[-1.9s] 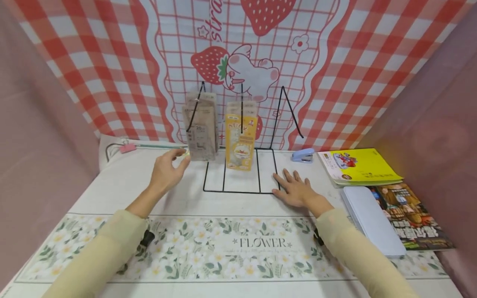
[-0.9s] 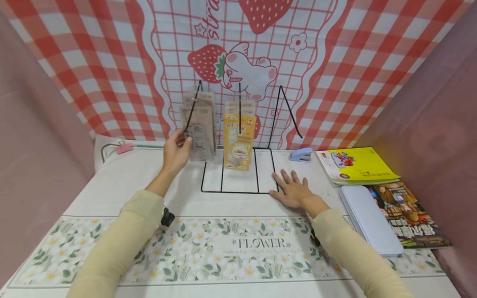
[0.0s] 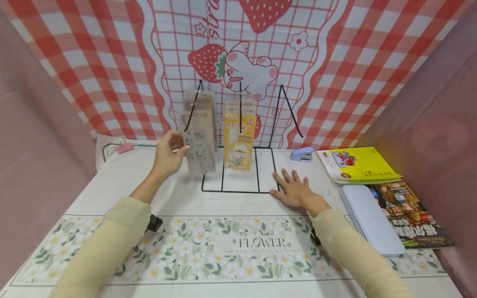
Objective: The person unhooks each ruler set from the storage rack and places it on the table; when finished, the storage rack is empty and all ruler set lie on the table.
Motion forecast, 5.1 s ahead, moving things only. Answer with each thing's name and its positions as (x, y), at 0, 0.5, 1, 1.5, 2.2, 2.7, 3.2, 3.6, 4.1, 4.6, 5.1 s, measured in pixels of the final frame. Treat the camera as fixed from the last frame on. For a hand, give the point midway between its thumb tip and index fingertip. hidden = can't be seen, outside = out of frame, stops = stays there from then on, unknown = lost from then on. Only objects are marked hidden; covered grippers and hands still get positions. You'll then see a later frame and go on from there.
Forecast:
pink ruler set packet: (198, 144) (195, 152) (191, 163) (157, 179) (115, 198) (114, 196) (128, 187) stops
pink ruler set packet: (200, 108) (200, 108) (200, 108) (200, 108) (200, 108) (200, 108) (200, 108) (200, 108) (200, 108) (209, 122) (207, 123)
left hand: (186, 142) (184, 153) (176, 165) (139, 174) (104, 188) (102, 186) (95, 186) (98, 178) (163, 133) (188, 118) (188, 118)

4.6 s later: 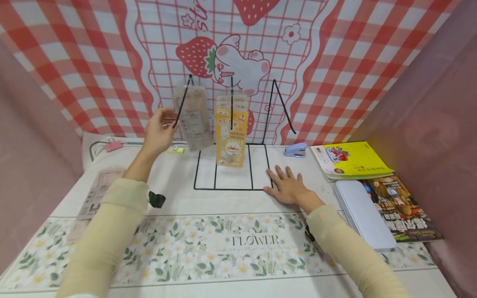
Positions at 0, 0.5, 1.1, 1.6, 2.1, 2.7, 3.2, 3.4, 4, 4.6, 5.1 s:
pink ruler set packet: (194, 121) (193, 122) (185, 139) (183, 149) (175, 161) (148, 197) (137, 203) (137, 204) (138, 208) stops
left hand: (177, 115) (178, 115) (169, 122) (167, 133) (160, 146) (143, 168) (130, 180) (128, 179) (151, 149) (182, 110) (183, 112)

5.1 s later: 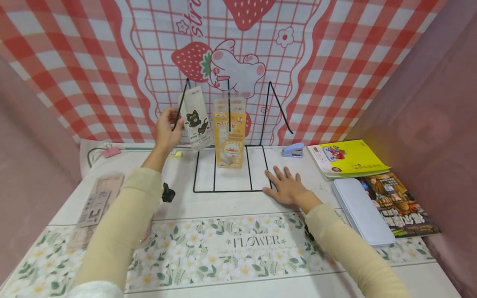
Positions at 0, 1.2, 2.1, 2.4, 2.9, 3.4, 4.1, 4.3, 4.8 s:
black cat ruler set packet: (195, 118) (186, 143) (175, 176) (175, 188) (172, 202) (171, 205) (180, 216) stops
left hand: (181, 117) (172, 139) (162, 166) (161, 172) (161, 181) (160, 182) (178, 168) (194, 157) (215, 135)

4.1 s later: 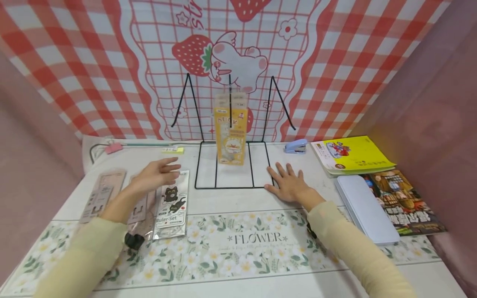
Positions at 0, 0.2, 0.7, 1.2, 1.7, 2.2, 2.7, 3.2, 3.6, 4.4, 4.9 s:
yellow duck ruler set packet: (231, 136) (231, 136) (231, 136) (231, 138) (230, 146) (231, 161) (214, 208) (203, 234) stops
left hand: (179, 164) (195, 154) (216, 131) (218, 131) (216, 141) (217, 156) (205, 180) (195, 203) (194, 200) (206, 167) (218, 116)

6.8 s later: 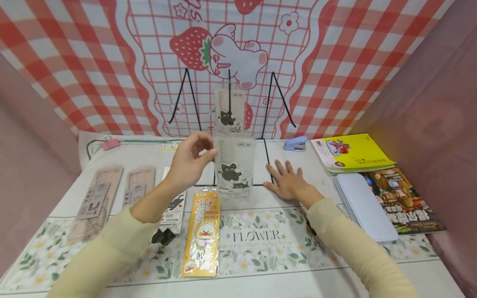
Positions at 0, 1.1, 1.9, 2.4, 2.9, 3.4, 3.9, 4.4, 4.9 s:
black cat ruler set packet: (235, 168) (241, 229) (244, 236) stops
black cat ruler set packet: (230, 113) (230, 113) (230, 113) (230, 113) (230, 116) (229, 123) (230, 140) (232, 159) (248, 187)
left hand: (217, 147) (226, 194) (220, 191) (216, 130) (216, 99) (217, 104) (218, 120) (217, 141) (232, 159)

